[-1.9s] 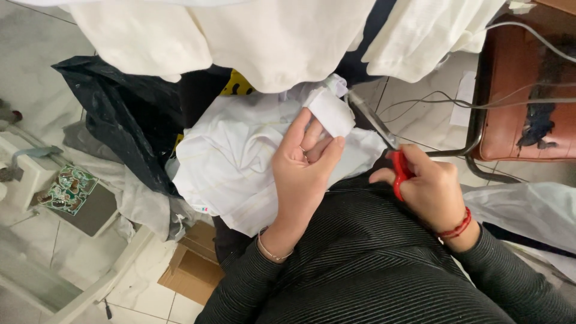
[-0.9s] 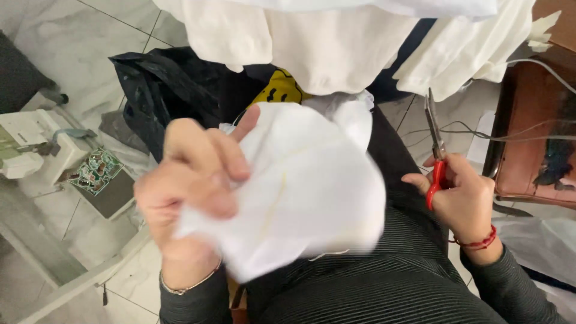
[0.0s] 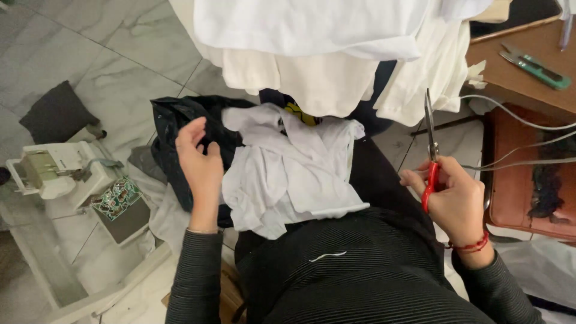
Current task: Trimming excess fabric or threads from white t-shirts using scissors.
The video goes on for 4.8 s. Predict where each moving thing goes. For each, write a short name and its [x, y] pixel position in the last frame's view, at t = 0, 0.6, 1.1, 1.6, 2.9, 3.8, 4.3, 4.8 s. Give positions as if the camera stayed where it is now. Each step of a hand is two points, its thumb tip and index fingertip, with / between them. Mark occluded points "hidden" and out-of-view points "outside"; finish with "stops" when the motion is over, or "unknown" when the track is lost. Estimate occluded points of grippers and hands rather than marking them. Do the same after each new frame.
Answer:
red-handled scissors: [433, 157] [380, 161] [365, 171] [354, 159] [390, 175] [387, 186] [388, 183] [387, 188]
white smiley-print t-shirt: [288, 171] [285, 171] [284, 163] [285, 161] [279, 154] stops
left hand: [224, 139]/[214, 118] [289, 155]/[283, 152] [343, 193]/[322, 177] [319, 177]/[321, 174] [335, 177]/[316, 136] [346, 162]/[322, 122] [351, 161]/[324, 121] [352, 162]/[325, 121]
right hand: [405, 176]/[421, 169] [360, 175]/[372, 170] [355, 190]/[364, 183] [334, 182]/[350, 169] [369, 207]/[384, 182] [370, 210]/[397, 190] [367, 209]/[395, 183] [367, 220]/[393, 191]

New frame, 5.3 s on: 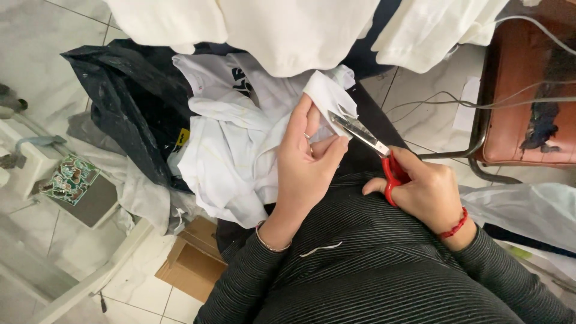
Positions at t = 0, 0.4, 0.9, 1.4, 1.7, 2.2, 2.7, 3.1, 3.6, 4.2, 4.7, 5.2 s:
red-handled scissors: [382, 149] [374, 143] [375, 144] [373, 144] [371, 142] [370, 141] [366, 139] [369, 143] [360, 135] stops
left hand: [343, 140]/[306, 84] [349, 143]/[315, 90] [345, 132]/[305, 85] [325, 124]/[303, 92] [341, 137]/[294, 90] [331, 126]/[292, 87] [330, 124]/[297, 88] [327, 131]/[281, 89] [332, 135]/[281, 94] [336, 134]/[284, 91] stops
right hand: [361, 188]/[386, 153] [354, 180]/[376, 148] [354, 182]/[379, 143] [353, 179]/[376, 145] [349, 179]/[375, 140] [351, 179]/[375, 141] [349, 173]/[369, 141] [354, 179]/[376, 144] [344, 172]/[368, 133] [348, 170]/[370, 136] [343, 174]/[366, 135] [348, 168]/[366, 135]

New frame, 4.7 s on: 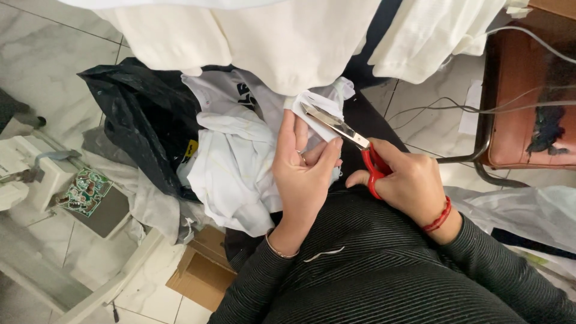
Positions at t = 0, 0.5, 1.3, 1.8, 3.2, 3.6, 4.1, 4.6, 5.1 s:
red-handled scissors: [362, 142] [363, 141] [493, 130] [335, 172] hidden [345, 134] [321, 196] [276, 208] [276, 208]
white smiley-print t-shirt: [250, 146] [250, 147] [270, 161] [261, 163] outside outside hidden hidden hidden
white smiley-print t-shirt: hidden hidden hidden hidden [281, 184] [281, 184] [279, 139] [266, 154] [296, 154]
left hand: [338, 146]/[284, 106] [340, 146]/[288, 107] [308, 240]/[330, 224] [224, 203]/[245, 171] unknown
right hand: [346, 183]/[367, 144] [350, 177]/[367, 143] [461, 150]/[489, 146] [335, 191]/[347, 166] unknown

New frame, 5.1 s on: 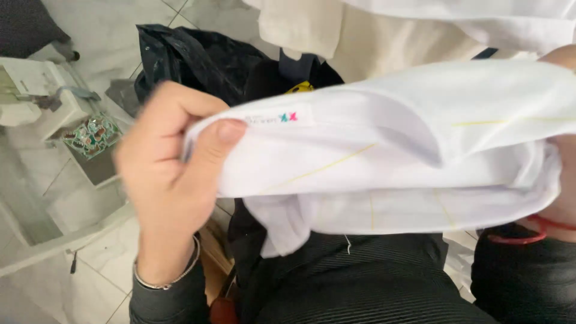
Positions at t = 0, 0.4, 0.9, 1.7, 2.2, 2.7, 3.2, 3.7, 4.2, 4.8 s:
red-handled scissors: [450, 227] [450, 227] [450, 227] [450, 227] [450, 227] [450, 227] [450, 227] [450, 227] [373, 200] [432, 192]
white smiley-print t-shirt: [369, 157] [306, 159] [306, 138] [299, 135] [328, 140] [338, 151] [313, 140] [295, 126] [288, 130] [293, 132]
left hand: [241, 111]/[226, 113] [281, 145]/[268, 142] [252, 114]/[248, 94] [382, 192]/[369, 178] [239, 142]/[236, 131] [232, 159]/[232, 150] [177, 130]/[201, 121] [241, 139]/[248, 111] [363, 171]/[352, 127] [383, 182]/[368, 153]
right hand: [506, 98]/[498, 74] [395, 149]/[396, 131] [418, 136]/[426, 134] [369, 182]/[376, 168] [503, 173]/[499, 166] [530, 161]/[519, 169] [506, 140]/[496, 142] [394, 189]/[407, 166] [404, 224]/[379, 178] [411, 220]/[432, 200]

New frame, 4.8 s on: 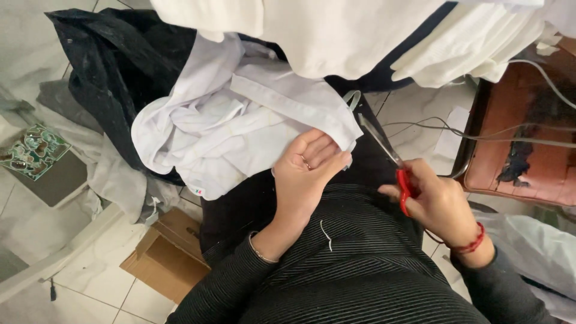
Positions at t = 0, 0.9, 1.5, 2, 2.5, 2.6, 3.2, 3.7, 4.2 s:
red-handled scissors: [399, 166] [375, 161] [367, 159] [362, 160] [351, 153] [348, 152] [334, 149] [334, 145] [327, 138]
white smiley-print t-shirt: [248, 117] [240, 109] [240, 114] [237, 115] [236, 113] [233, 112] stops
left hand: [347, 162]/[330, 130] [347, 153]/[331, 124] [345, 150]/[327, 120] [326, 151]/[311, 117] [315, 141]/[300, 111] [311, 141]/[295, 109] [305, 137]/[291, 108] [309, 139]/[292, 107] [306, 137]/[286, 105]
right hand: [384, 192]/[403, 168] [369, 195]/[390, 163] [364, 191]/[387, 160] [363, 191]/[390, 160] [364, 179]/[385, 156] [361, 183]/[383, 157] [350, 181]/[374, 150] [352, 177]/[376, 148] [346, 170]/[372, 142]

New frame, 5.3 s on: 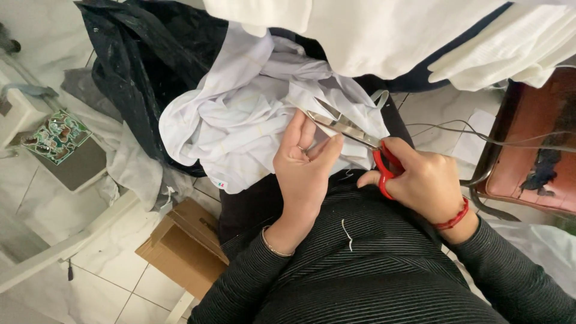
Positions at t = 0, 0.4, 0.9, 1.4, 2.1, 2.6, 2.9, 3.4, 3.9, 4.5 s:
red-handled scissors: [373, 145] [377, 149] [381, 152] [388, 158] [392, 169] [402, 167] [406, 169] [396, 161] [404, 168] [400, 168]
white smiley-print t-shirt: [261, 112] [262, 116] [266, 113] [271, 112] [281, 119] [290, 117] [291, 119] [291, 121] [293, 113] [291, 120]
left hand: [340, 143]/[307, 101] [328, 130]/[306, 102] [340, 132]/[311, 98] [356, 139]/[332, 106] [363, 146]/[333, 107] [383, 149]/[346, 110] [371, 137]/[351, 110] [387, 153]/[347, 110] [362, 135]/[350, 119] [386, 149]/[338, 103]
right hand: [357, 182]/[391, 147] [363, 186]/[388, 152] [365, 190]/[392, 157] [370, 196]/[399, 166] [375, 208]/[403, 177] [384, 200]/[411, 175] [386, 203]/[413, 177] [379, 198]/[408, 168] [388, 201]/[410, 175] [382, 203]/[410, 175]

